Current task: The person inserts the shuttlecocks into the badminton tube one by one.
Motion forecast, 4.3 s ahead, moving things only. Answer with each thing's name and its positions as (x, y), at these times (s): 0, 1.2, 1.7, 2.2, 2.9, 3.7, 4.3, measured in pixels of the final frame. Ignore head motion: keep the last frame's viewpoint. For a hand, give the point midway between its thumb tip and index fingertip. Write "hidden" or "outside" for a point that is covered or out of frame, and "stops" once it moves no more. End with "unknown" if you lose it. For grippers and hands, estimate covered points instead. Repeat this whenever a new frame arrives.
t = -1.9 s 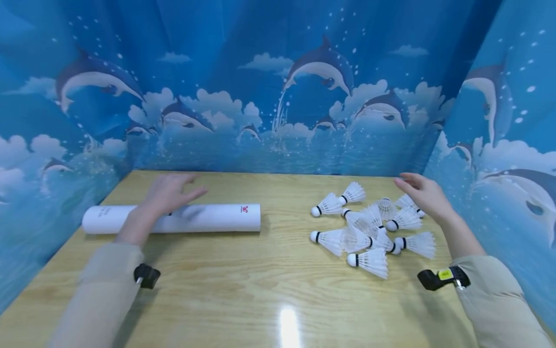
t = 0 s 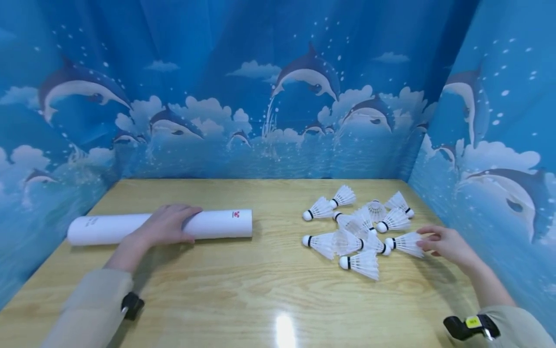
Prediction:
white shuttlecock tube: (161, 227) (172, 219) (187, 216) (193, 217) (199, 214) (202, 215) (204, 215)
white shuttlecock: (406, 244) (413, 227) (393, 210) (352, 198) (303, 191) (291, 196) (290, 197)
left hand: (198, 224) (203, 214) (216, 212) (222, 213) (226, 210) unknown
right hand: (417, 238) (424, 217) (405, 201) (364, 188) (313, 185) (296, 195) (289, 196)

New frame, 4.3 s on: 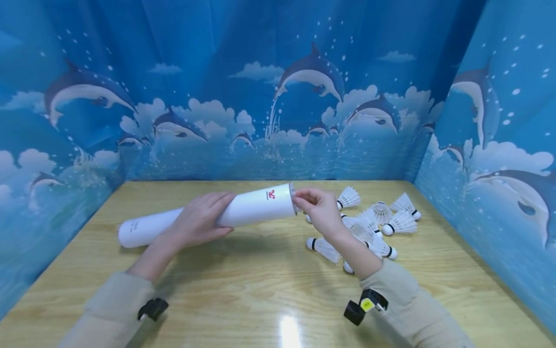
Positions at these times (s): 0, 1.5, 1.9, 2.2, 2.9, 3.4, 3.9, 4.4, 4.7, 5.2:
white shuttlecock: (351, 268) (351, 268) (351, 268) (351, 268) (366, 268) (373, 262) (358, 225) (326, 213) (312, 210) (296, 208)
right hand: (292, 198) (319, 206) (349, 218) (369, 232) (376, 265) (379, 256) (368, 221) (335, 206) (321, 204) (304, 206)

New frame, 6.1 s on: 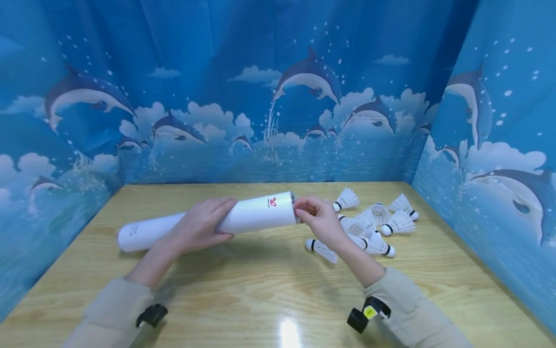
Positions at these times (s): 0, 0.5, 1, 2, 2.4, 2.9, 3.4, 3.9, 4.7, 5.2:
white shuttlecock: (323, 249) (323, 249) (323, 249) (323, 249) (323, 249) (323, 249) (323, 249) (324, 247) (326, 221) (320, 210)
right hand: (294, 210) (293, 211) (292, 216) (308, 214) (336, 217) (343, 231) (331, 240) (330, 240) (335, 217) (329, 205)

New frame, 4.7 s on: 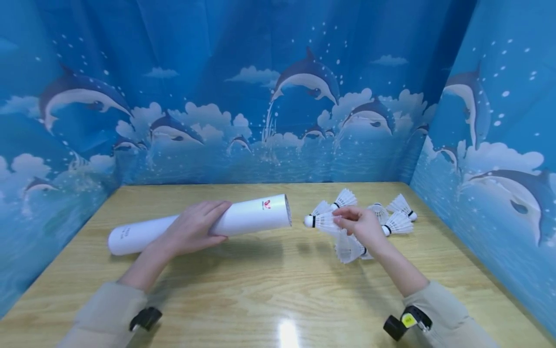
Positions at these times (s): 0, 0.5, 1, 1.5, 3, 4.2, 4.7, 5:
white shuttlecock: (324, 222) (318, 211) (303, 210) (296, 213) hidden hidden hidden hidden
right hand: (334, 217) (327, 206) (310, 205) (299, 209) (293, 215) (291, 219) (294, 225) (309, 223)

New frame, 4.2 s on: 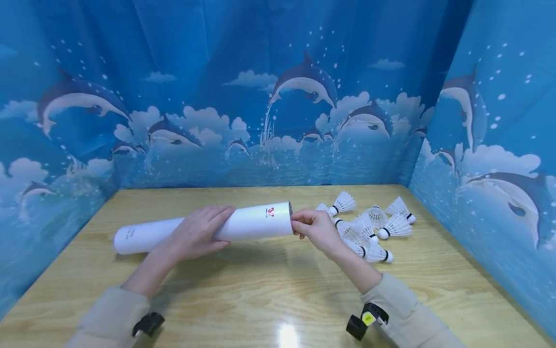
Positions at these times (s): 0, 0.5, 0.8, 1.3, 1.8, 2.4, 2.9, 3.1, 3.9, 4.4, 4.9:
white shuttlecock: (376, 253) (376, 253) (376, 253) (376, 253) (376, 253) (374, 252) (371, 253) (372, 255) (382, 246) (362, 225) (342, 214)
right hand: (289, 223) (292, 228) (307, 225) (342, 225) (366, 236) (371, 246) (365, 243) (365, 246) (385, 238) (369, 218) (349, 210)

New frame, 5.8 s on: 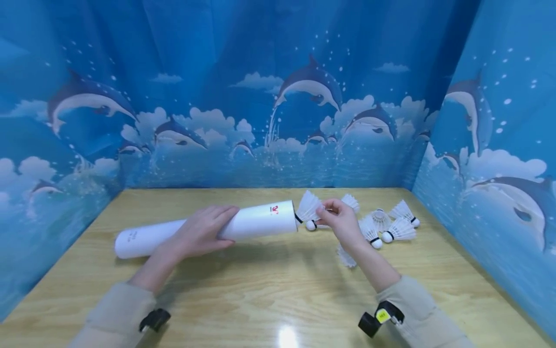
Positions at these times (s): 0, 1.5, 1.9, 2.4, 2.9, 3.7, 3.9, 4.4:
white shuttlecock: (347, 257) (347, 257) (347, 257) (347, 257) (347, 257) (347, 257) (347, 257) (359, 247)
right hand: (317, 211) (297, 220) (297, 222) (300, 215) (317, 212) (352, 233) (355, 241) (351, 246)

